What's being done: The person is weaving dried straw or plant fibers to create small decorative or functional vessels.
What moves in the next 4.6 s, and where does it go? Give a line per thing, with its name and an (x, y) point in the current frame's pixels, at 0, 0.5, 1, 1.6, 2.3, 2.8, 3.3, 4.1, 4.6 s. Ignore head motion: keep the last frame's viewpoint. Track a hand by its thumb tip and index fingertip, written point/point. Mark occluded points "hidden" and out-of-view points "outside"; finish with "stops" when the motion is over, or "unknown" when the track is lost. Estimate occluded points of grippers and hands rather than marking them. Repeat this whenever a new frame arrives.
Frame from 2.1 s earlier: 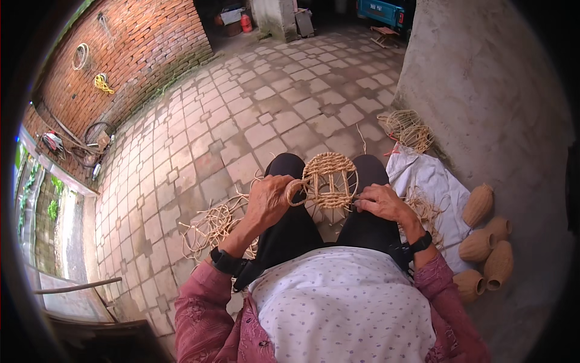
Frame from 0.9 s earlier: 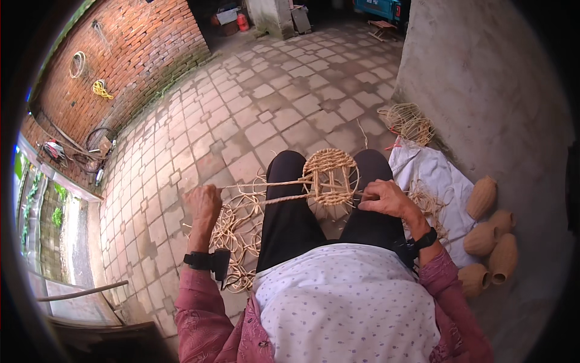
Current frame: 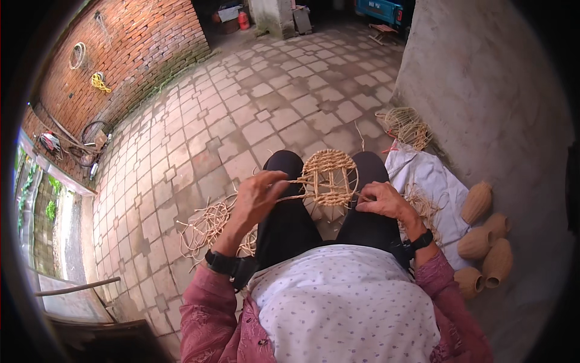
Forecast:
partly woven straw vessel: (330, 179) (332, 178) (331, 177) (330, 172) (330, 174) (330, 170) (334, 168) stops
twisted straw weaving cord: (292, 182) (267, 189) (261, 183) (304, 195) (313, 209) (316, 201) (316, 198) (269, 227) (272, 234)
left hand: (284, 185)/(282, 179) (200, 202)/(195, 196) (217, 190)/(215, 193) (302, 201)/(300, 191) (305, 217)/(303, 218) (312, 201)/(307, 203) (317, 200)/(308, 204) (320, 201)/(323, 203) (324, 203)/(328, 199)
right hand: (359, 210)/(361, 203) (364, 209)/(365, 204) (366, 207)/(367, 203) (332, 195)/(321, 193) (332, 193)/(327, 195) (327, 199)/(324, 192) (323, 201)/(322, 189) (325, 178)/(326, 178) (325, 190)/(330, 187)

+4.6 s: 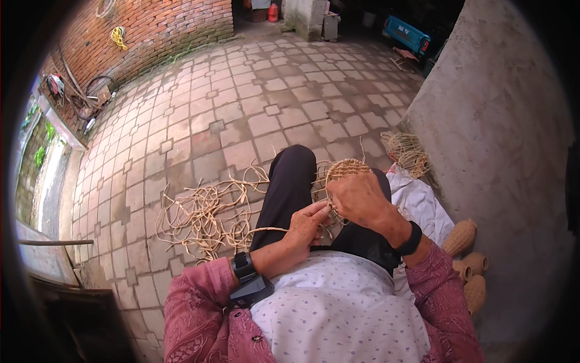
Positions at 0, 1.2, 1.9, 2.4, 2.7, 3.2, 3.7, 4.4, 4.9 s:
twisted straw weaving cord: (270, 229) (241, 169) (310, 197) (290, 202) (301, 206) (320, 202) (270, 206) (274, 202) (275, 204)
left hand: (328, 208)/(332, 206) (147, 131)/(140, 128) (299, 188)/(297, 189) (139, 206)/(130, 204) (289, 199)/(291, 192) (319, 203)/(313, 203) (317, 201)/(314, 199) (317, 204)/(320, 197) (320, 209)/(323, 202)
right hand: (333, 196)/(338, 194) (331, 204)/(328, 198) (327, 207)/(322, 199) (332, 206)/(327, 201) (329, 211)/(321, 207) (337, 199)/(332, 191) (337, 198)/(334, 189) (334, 199)/(332, 192) (321, 206)/(324, 199)

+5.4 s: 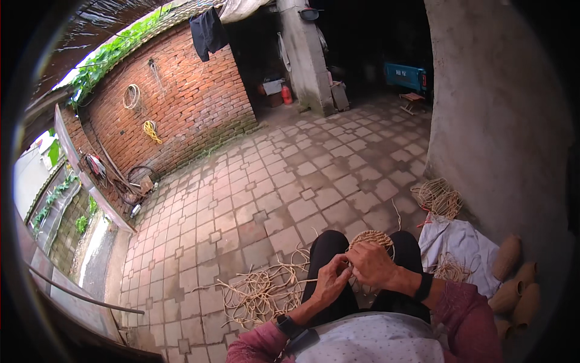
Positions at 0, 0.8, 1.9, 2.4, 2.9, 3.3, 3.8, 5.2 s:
twisted straw weaving cord: (307, 280) (343, 271) (315, 275) (315, 277) (390, 259) (392, 254) (389, 261) (380, 261)
left hand: (351, 270)/(349, 258) (359, 250)/(361, 251) (360, 269)/(361, 267) (359, 271)/(362, 266) (358, 271)/(363, 266) (385, 262)/(386, 253) (375, 262)/(377, 259) (377, 260)/(377, 257)
right hand: (354, 268)/(349, 260) (374, 251)/(365, 263) (364, 253)/(365, 252) (368, 260)/(370, 252) (404, 257)/(405, 250) (400, 254)/(400, 250) (392, 263)/(394, 260) (378, 265)/(381, 260)

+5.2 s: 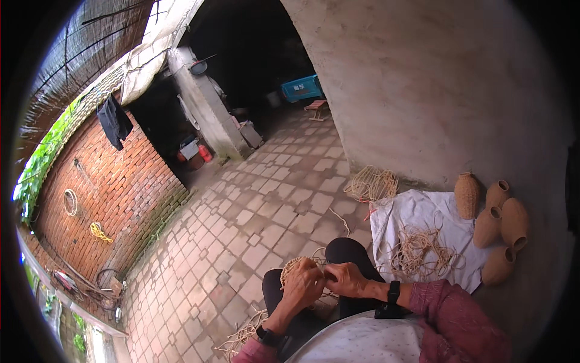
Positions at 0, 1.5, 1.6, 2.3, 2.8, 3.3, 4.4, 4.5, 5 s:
twisted straw weaving cord: (324, 277) (328, 274) (328, 275) (279, 305) (280, 308) (292, 287) (274, 295) (276, 296) (340, 284)
left hand: (320, 278)/(320, 275) (321, 290)/(315, 280) (322, 291)/(315, 281) (267, 313)/(265, 309) (255, 313)/(252, 303) (288, 290)/(288, 284) (214, 308)/(208, 294) (250, 302)/(246, 293) (290, 297)/(290, 287)
right hand: (325, 280)/(325, 275) (335, 274)/(341, 275) (337, 274)/(342, 276) (335, 276)/(338, 274) (346, 271)/(347, 271) (300, 284)/(294, 282) (334, 272)/(341, 269) (333, 276)/(340, 275) (340, 277)/(340, 271)

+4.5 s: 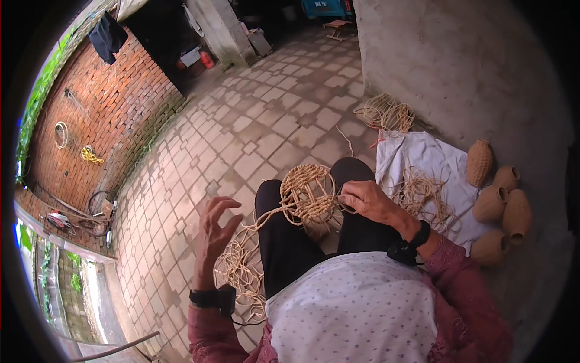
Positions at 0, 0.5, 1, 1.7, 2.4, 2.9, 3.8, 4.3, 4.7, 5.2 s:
twisted straw weaving cord: (270, 214) (346, 212) (347, 195) (347, 204) (371, 193) (360, 205) (378, 191) (353, 197) (338, 215) (327, 212)
left hand: (239, 219)/(236, 207) (286, 218)/(289, 206) (286, 214)/(292, 204) (269, 191)/(263, 189) (136, 236)/(123, 234) (271, 206)/(268, 201) (284, 211)/(284, 198) (307, 198)/(313, 174) (313, 199)/(317, 175) (324, 218)/(317, 205)
right hand: (340, 201)/(347, 201) (347, 203)/(348, 196) (361, 197)/(361, 192) (349, 201)/(346, 199) (432, 185)/(431, 186) (378, 188)/(381, 188) (443, 177)/(447, 178) (350, 198)/(351, 197) (346, 219)/(343, 212) (339, 212)/(342, 209)

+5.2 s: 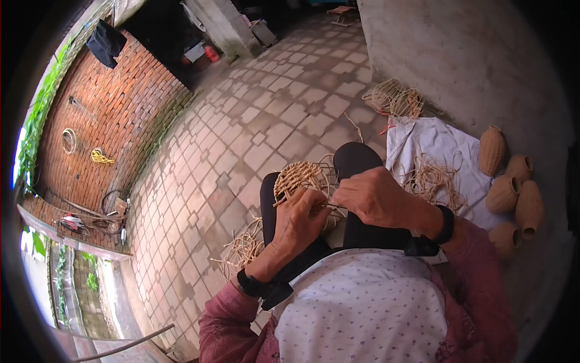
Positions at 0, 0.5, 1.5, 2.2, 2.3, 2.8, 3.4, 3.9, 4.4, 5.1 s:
partly woven straw vessel: (302, 188) (303, 186) (306, 187) (307, 187) (306, 187) (307, 186) (311, 184) (310, 182) (314, 180) (314, 186)
twisted straw weaving cord: (331, 205) (328, 174) (363, 170) (364, 175) (374, 194) (366, 175) (360, 163) (391, 186) (360, 190) (362, 172)
left hand: (329, 211)/(321, 197) (330, 204)/(326, 194) (318, 196)/(317, 197) (321, 203)/(320, 197) (319, 202)/(320, 195) (321, 206)/(320, 203) (332, 206)/(330, 193) (338, 194)/(339, 189) (347, 190)/(346, 188) (318, 174)/(314, 170)
right hand: (343, 205)/(345, 202) (322, 161)/(328, 154) (331, 207)/(318, 200) (331, 205)/(324, 191) (337, 212)/(332, 202) (333, 209)/(337, 201) (355, 180)/(351, 192) (448, 179)/(455, 184) (370, 206)/(371, 196) (462, 179)/(463, 179)

